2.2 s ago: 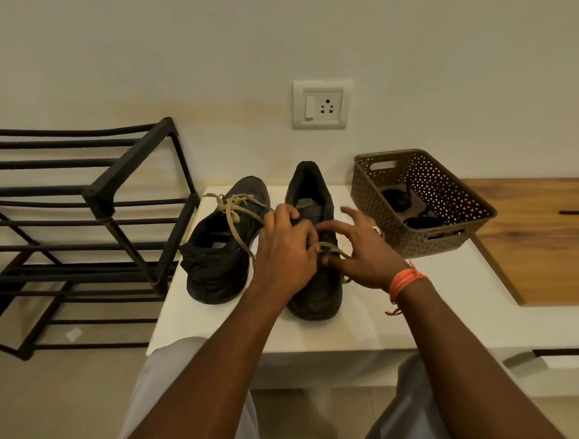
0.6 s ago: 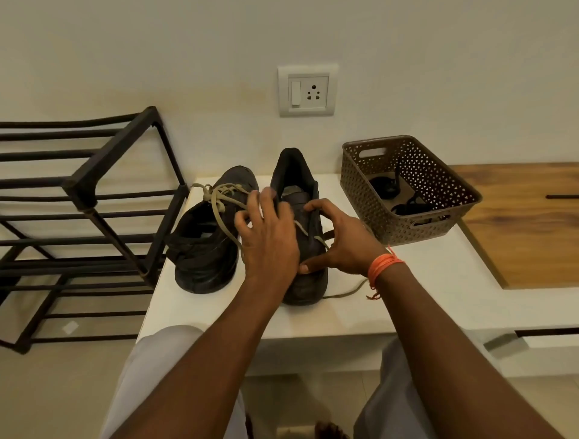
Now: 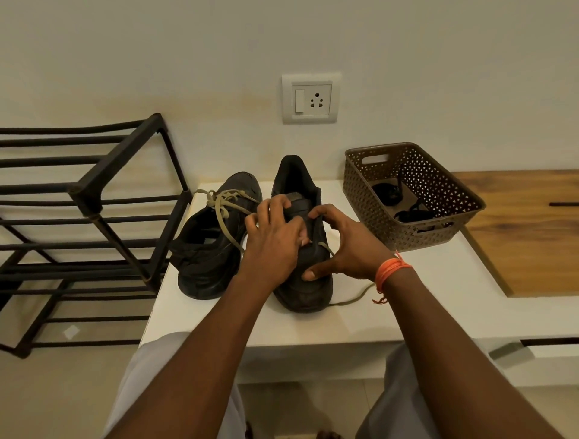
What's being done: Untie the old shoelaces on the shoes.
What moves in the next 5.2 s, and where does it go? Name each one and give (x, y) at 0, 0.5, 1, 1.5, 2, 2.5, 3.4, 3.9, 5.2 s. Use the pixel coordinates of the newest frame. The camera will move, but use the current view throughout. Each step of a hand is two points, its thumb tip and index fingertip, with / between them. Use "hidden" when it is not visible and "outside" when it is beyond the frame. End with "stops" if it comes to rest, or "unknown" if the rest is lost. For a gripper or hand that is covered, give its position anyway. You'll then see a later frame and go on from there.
olive shoelace: (325, 246) (324, 243) (324, 246) (327, 247) (322, 244) (288, 219) (275, 232) (304, 237) (321, 209)
left hand: (301, 233)/(298, 231) (305, 239)/(303, 232) (299, 229)/(303, 212) (304, 238)/(305, 230) (308, 233)/(307, 208) (254, 205)/(252, 193) (238, 197)/(229, 188) (293, 227)/(293, 223) (311, 246)/(286, 197)
right hand: (303, 275)/(308, 218) (307, 272)/(313, 220) (307, 271)/(313, 219) (310, 271)/(314, 220) (309, 271)/(313, 220) (309, 271)/(313, 218) (305, 269)/(310, 217) (308, 271)/(315, 221) (358, 185)/(354, 189)

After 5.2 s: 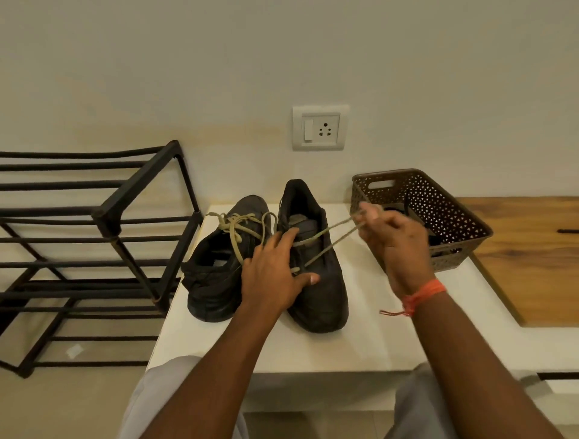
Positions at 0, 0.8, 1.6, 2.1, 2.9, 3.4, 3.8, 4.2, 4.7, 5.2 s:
olive shoelace: (330, 235) (300, 269) (307, 268) (308, 260) (369, 288) (333, 295) (329, 286) (362, 230) (340, 243) (363, 244)
left hand: (320, 271)/(295, 223) (308, 276)/(297, 224) (310, 277)/(295, 225) (303, 280)/(298, 235) (312, 287)/(305, 238) (312, 289)/(308, 252) (312, 292)/(302, 262) (315, 284)/(307, 236) (313, 279)/(301, 236) (258, 242)/(218, 236)
right hand: (366, 213)/(362, 216) (301, 270)/(306, 257) (308, 271)/(317, 239) (311, 259)/(312, 258) (351, 299)/(368, 284) (332, 240)/(322, 253) (337, 236)/(331, 249) (381, 179)/(371, 196) (346, 240)/(344, 219) (281, 285)/(288, 239)

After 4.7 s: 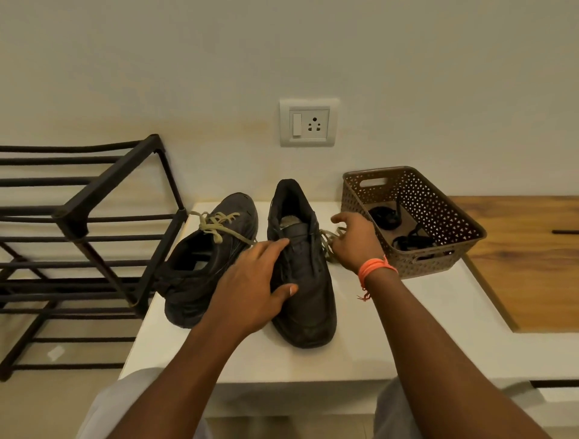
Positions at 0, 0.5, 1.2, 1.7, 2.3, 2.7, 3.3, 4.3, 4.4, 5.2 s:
black sneaker: (302, 264) (296, 262) (319, 261) stops
black sneaker: (208, 258) (213, 260) (200, 248) (257, 319) (260, 315) (260, 315) (261, 317) (243, 322) stops
olive shoelace: (329, 243) (351, 242) stops
olive shoelace: (216, 224) (221, 226) (229, 227) (248, 292) (251, 280) (253, 280) (254, 292) (236, 279) (235, 276) (233, 298)
left hand: (298, 281)/(287, 236) (240, 242)/(199, 235) (192, 235)/(199, 205) (224, 273)/(241, 258) (182, 236)/(184, 242) (122, 244)/(112, 241) (255, 274)/(248, 237) (183, 227)/(219, 249) (182, 219)/(222, 246) (189, 253)/(177, 218)
right hand: (336, 240)/(334, 217) (265, 287)/(274, 238) (320, 272)/(313, 256) (269, 322)/(275, 290) (291, 229)/(291, 245) (380, 205)/(359, 208) (255, 281)/(255, 259) (244, 260)/(244, 261) (252, 247)/(248, 254) (267, 253)/(266, 220)

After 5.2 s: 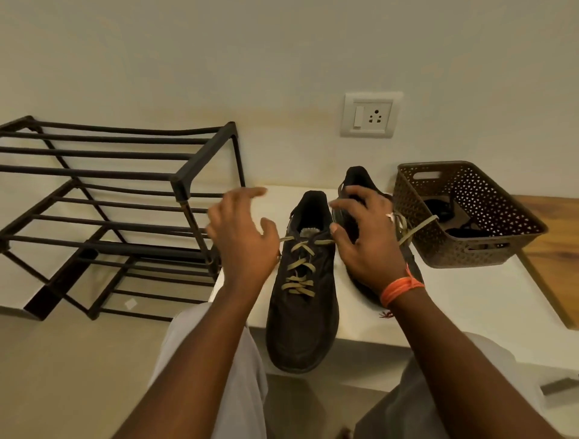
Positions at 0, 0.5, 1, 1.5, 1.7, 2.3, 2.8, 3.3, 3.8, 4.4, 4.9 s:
black sneaker: (304, 282) (305, 281) (301, 277) (300, 278) (301, 278) (300, 279) (304, 278) (321, 279) (319, 276) (329, 278) (328, 277)
olive shoelace: (301, 260) (310, 261) (310, 253) (310, 255) (302, 253) (304, 256) (299, 259) (317, 258) (316, 255) (325, 257) (326, 262)
left hand: (269, 218)/(262, 188) (316, 228)/(310, 230) (313, 228)/(312, 230) (311, 228)/(313, 230) (237, 198)/(240, 197) (298, 216)/(304, 212) (262, 220)/(259, 210) (298, 214)/(300, 227) (292, 213)/(294, 226) (308, 215)/(303, 227) (306, 218)/(290, 216)
right hand: (332, 225)/(334, 196) (323, 261)/(322, 233) (314, 267)/(325, 230) (312, 268)/(326, 229) (312, 266)/(326, 233) (314, 266)/(326, 232) (313, 251)/(328, 233) (323, 222)/(322, 233) (351, 208)/(352, 212) (357, 211)/(355, 223) (395, 202)/(402, 199)

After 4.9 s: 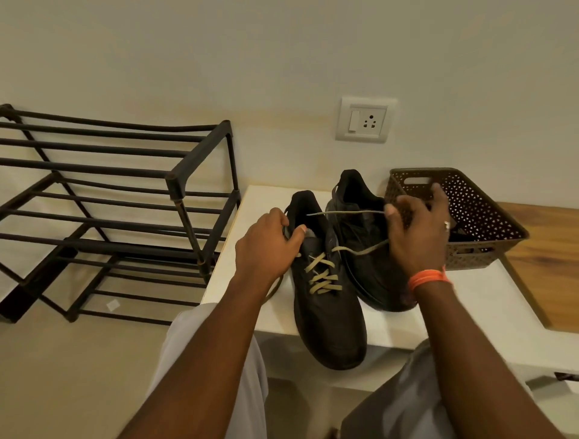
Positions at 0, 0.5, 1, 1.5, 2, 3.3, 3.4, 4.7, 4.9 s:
black sneaker: (324, 280) (326, 281) (316, 271) (315, 268) (312, 267) (315, 265) stops
olive shoelace: (321, 264) (327, 267) (318, 256) (313, 256) (308, 260) (314, 257) (308, 259) (317, 261) (325, 261)
left hand: (302, 221)/(286, 218) (333, 259)/(326, 252) (313, 235)/(316, 221) (307, 229)/(312, 216) (285, 220)/(289, 199) (275, 215)/(294, 216) (275, 217)/(295, 217) (312, 241)/(310, 234) (327, 247)/(323, 245)
right hand: (390, 206)/(395, 204) (327, 288)/(318, 237) (319, 284)/(319, 233) (316, 279)/(321, 229) (318, 279)/(321, 228) (355, 206)/(361, 200) (305, 225)/(309, 218) (319, 268)/(315, 222) (324, 285)/(320, 232)

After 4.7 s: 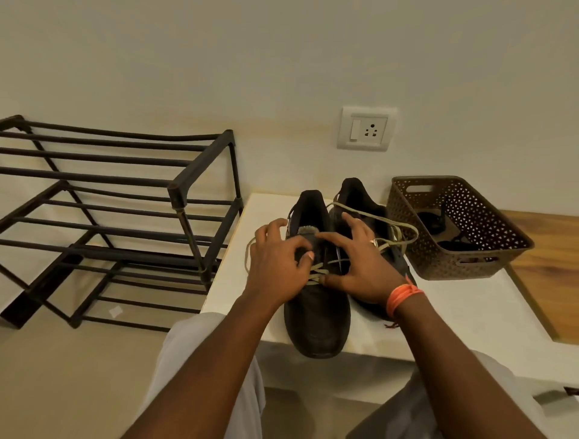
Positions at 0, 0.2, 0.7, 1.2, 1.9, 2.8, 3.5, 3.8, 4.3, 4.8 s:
black sneaker: (316, 274) (317, 274) (314, 267) stops
olive shoelace: (318, 269) (325, 269) (317, 263) (310, 264) (321, 267) (308, 262) (301, 266) (311, 262) (312, 267) (323, 268)
left hand: (312, 249)/(310, 242) (327, 255)/(323, 253) (311, 243)/(312, 228) (292, 227)/(292, 210) (319, 245)/(318, 246) (295, 226)/(281, 224) (299, 230)/(286, 227) (297, 228)/(285, 226) (295, 229)/(283, 227) (321, 262)/(317, 260)
right hand: (319, 277)/(316, 230) (324, 294)/(320, 240) (318, 286)/(323, 238) (317, 286)/(324, 238) (320, 286)/(326, 239) (337, 237)/(341, 239) (304, 245)/(308, 248) (395, 210)/(392, 215) (410, 206)/(410, 207) (318, 299)/(314, 244)

